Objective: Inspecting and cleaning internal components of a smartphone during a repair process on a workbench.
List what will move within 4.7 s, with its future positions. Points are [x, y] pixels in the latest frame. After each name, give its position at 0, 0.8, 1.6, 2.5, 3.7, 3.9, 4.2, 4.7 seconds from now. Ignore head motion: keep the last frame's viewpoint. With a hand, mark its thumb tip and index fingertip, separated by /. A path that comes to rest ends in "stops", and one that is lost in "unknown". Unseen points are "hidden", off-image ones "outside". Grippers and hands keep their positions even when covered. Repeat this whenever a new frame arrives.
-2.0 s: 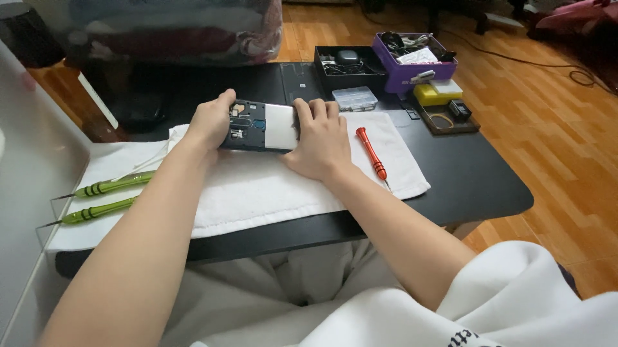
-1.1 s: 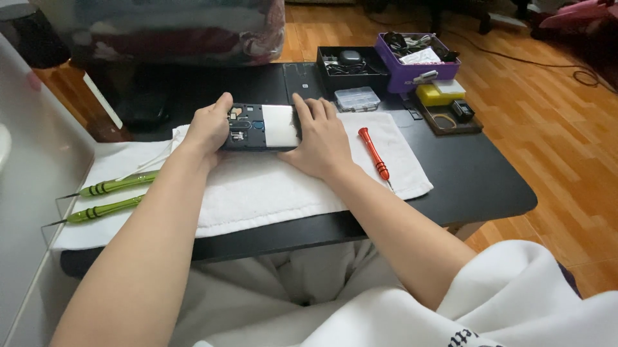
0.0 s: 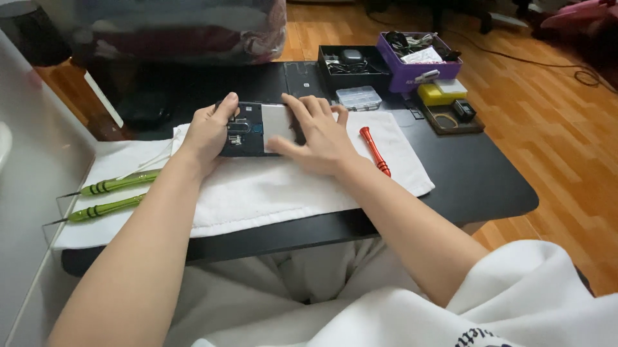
opened dark smartphone with silver battery: [272, 129] [283, 147] [280, 149] [285, 145] [281, 148] [281, 147] [291, 125] [289, 119]
left hand: [236, 93]/[244, 121] [269, 117]/[261, 134] [271, 115]/[263, 134] [267, 112]/[258, 131] [265, 111]/[259, 131] [263, 113]/[252, 113] [263, 126]/[265, 120] [256, 119]/[254, 117]
right hand: [267, 142]/[284, 96] [292, 115]/[303, 136] [280, 132]/[285, 124] [301, 100]/[309, 130] [282, 117]/[294, 134] [284, 114]/[296, 130] [300, 104]/[306, 109] [359, 106]/[368, 97]

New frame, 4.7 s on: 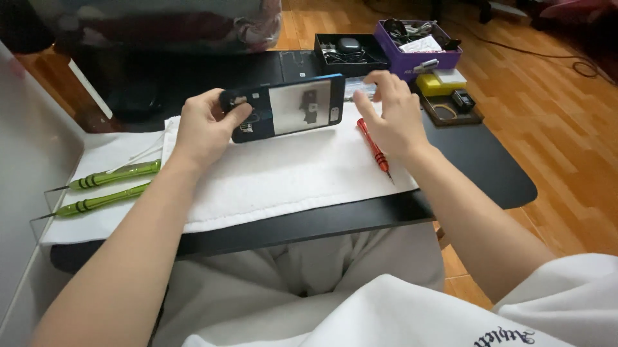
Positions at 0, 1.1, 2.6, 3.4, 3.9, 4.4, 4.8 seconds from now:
opened dark smartphone with silver battery: [284, 108] [299, 127] [291, 147] [313, 137] [294, 139] stops
white towel: [286, 169] [295, 158] [299, 167] stops
left hand: [250, 108]/[248, 105] [294, 164]/[258, 114] [535, 307]/[564, 292] [265, 108]/[265, 92] [281, 112]/[263, 124] [262, 97]/[262, 131] [262, 99]/[261, 130]
right hand: [356, 94]/[365, 84] [353, 115]/[369, 111] [241, 157]/[248, 119] [256, 148]/[258, 129] [293, 121]/[307, 117] [294, 97]/[312, 121] [313, 102]/[325, 127]

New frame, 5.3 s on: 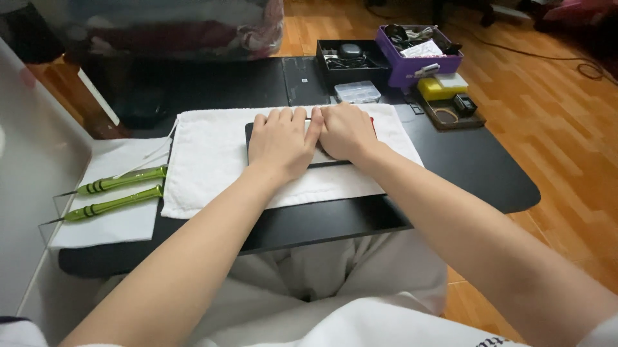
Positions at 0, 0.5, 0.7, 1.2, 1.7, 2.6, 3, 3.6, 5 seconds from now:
left hand: [319, 118]/[301, 128] [321, 112]/[302, 126] [299, 101]/[285, 126] [274, 114]/[271, 131] [255, 114]/[254, 132] [289, 168]/[262, 116] [288, 173]/[259, 114] [289, 173]/[261, 115] [289, 172]/[262, 119]
right hand: [312, 114]/[325, 132] [311, 115]/[323, 132] [315, 112]/[326, 134] [314, 108]/[326, 137] [315, 109]/[327, 138] [336, 109]/[333, 91] [372, 105]/[361, 87] [358, 102]/[354, 94] [352, 83]/[354, 88]

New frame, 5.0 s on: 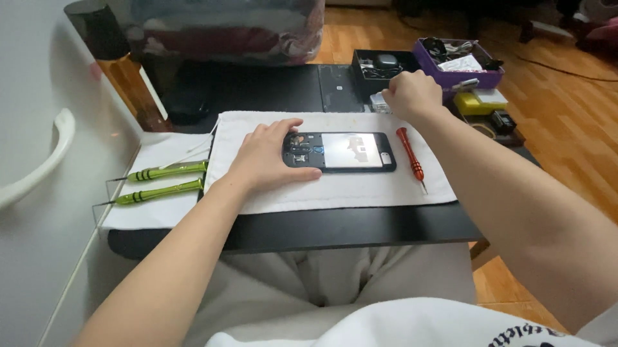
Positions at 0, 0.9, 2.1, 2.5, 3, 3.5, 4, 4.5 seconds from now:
left hand: [321, 177]/[298, 124] [321, 176]/[298, 124] [322, 177]/[298, 123] [321, 177]/[297, 123] [322, 177]/[297, 122] [321, 177]/[297, 122] [321, 177]/[296, 122] [325, 177]/[312, 133]
right hand: [386, 94]/[387, 100] [395, 109]/[385, 105] [390, 113]/[383, 112] [388, 114]/[383, 112] [389, 115]/[384, 113] [389, 111]/[384, 110] [391, 110]/[384, 107] [395, 107]/[389, 104]

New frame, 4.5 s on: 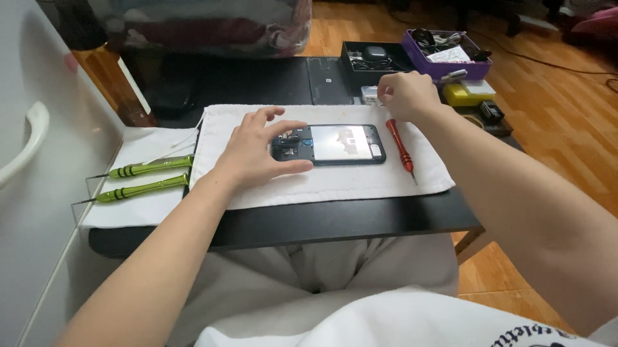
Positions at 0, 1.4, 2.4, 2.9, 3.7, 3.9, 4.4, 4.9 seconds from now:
left hand: [314, 169]/[301, 125] [314, 162]/[310, 140] [317, 163]/[306, 135] stops
right hand: [385, 99]/[379, 95] [382, 95]/[376, 94] [381, 100]/[375, 98] [383, 102]/[375, 100] [382, 102]/[375, 100] [383, 103]/[376, 104] [381, 111]/[377, 104] [382, 109]/[380, 104]

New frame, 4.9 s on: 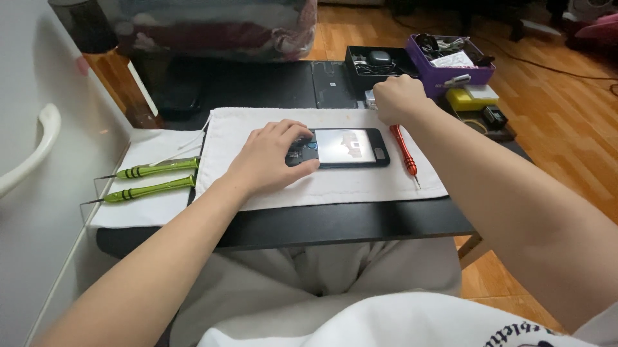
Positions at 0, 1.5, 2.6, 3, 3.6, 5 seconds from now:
left hand: [320, 166]/[311, 137] [321, 165]/[310, 137] [323, 164]/[311, 137] [324, 164]/[310, 137] [322, 163]/[310, 137] [295, 133]/[297, 128]
right hand: [386, 113]/[384, 108] [382, 105]/[381, 102] [386, 99]/[386, 95] [387, 101]/[383, 98] [382, 113]/[376, 100] [302, 134]/[303, 136]

